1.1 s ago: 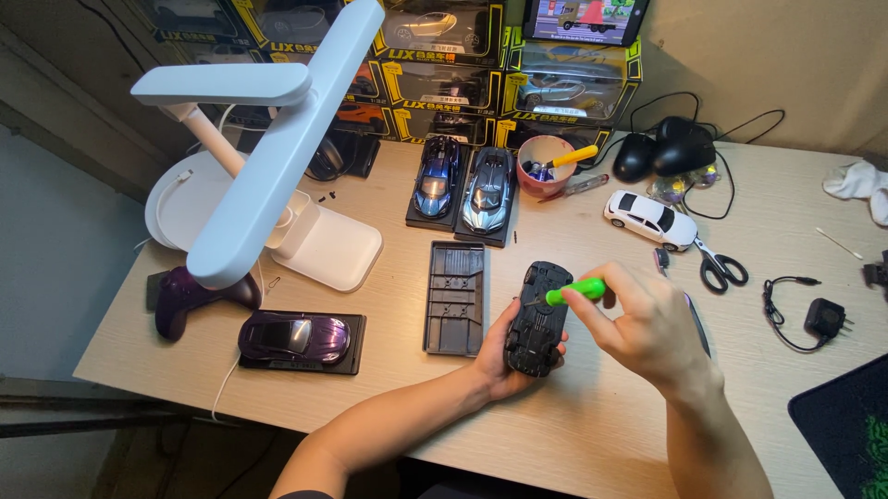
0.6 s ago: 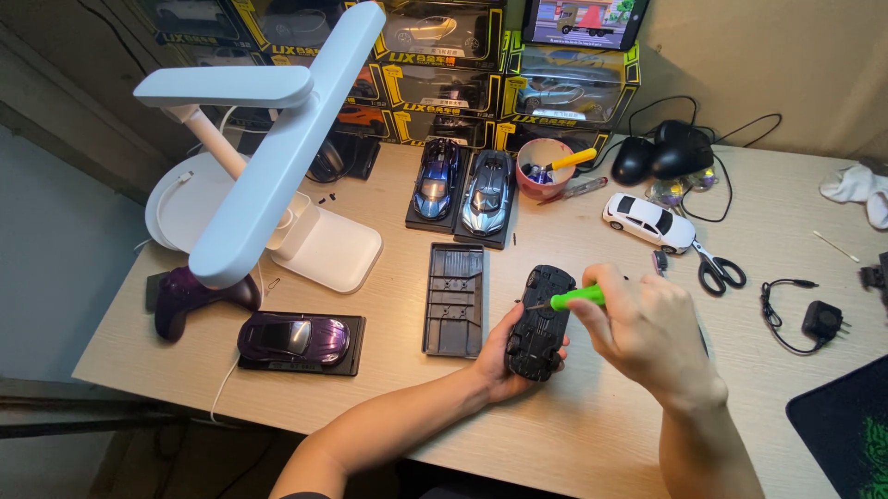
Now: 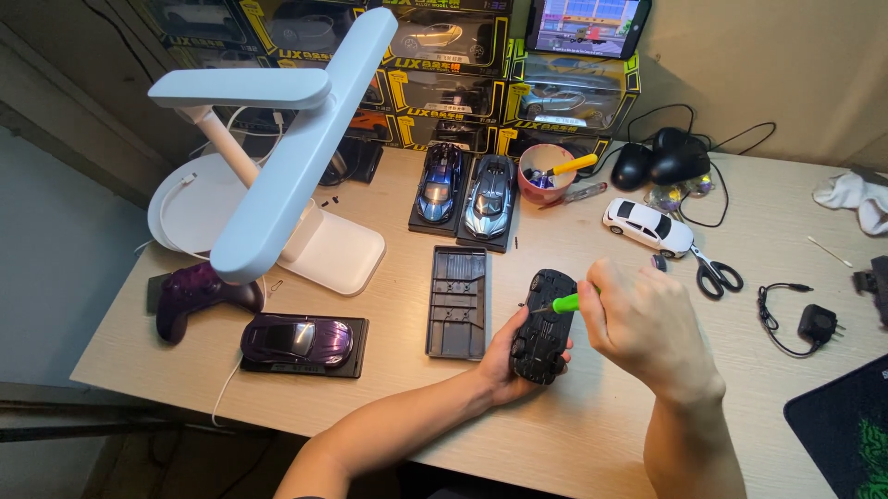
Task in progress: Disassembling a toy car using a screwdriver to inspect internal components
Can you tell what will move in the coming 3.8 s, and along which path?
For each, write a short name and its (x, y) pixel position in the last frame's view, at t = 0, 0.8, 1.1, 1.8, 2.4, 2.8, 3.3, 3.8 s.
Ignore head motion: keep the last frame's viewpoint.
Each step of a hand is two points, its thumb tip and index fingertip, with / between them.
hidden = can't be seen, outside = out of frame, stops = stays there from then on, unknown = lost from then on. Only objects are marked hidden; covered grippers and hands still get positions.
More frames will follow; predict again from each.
right hand: (582, 282)/(601, 298) (591, 294)/(602, 283) (563, 293)/(599, 293) (574, 290)/(623, 306) (586, 288)/(605, 298) (580, 290)/(609, 303) (552, 298)/(614, 308) (569, 294)/(604, 290)

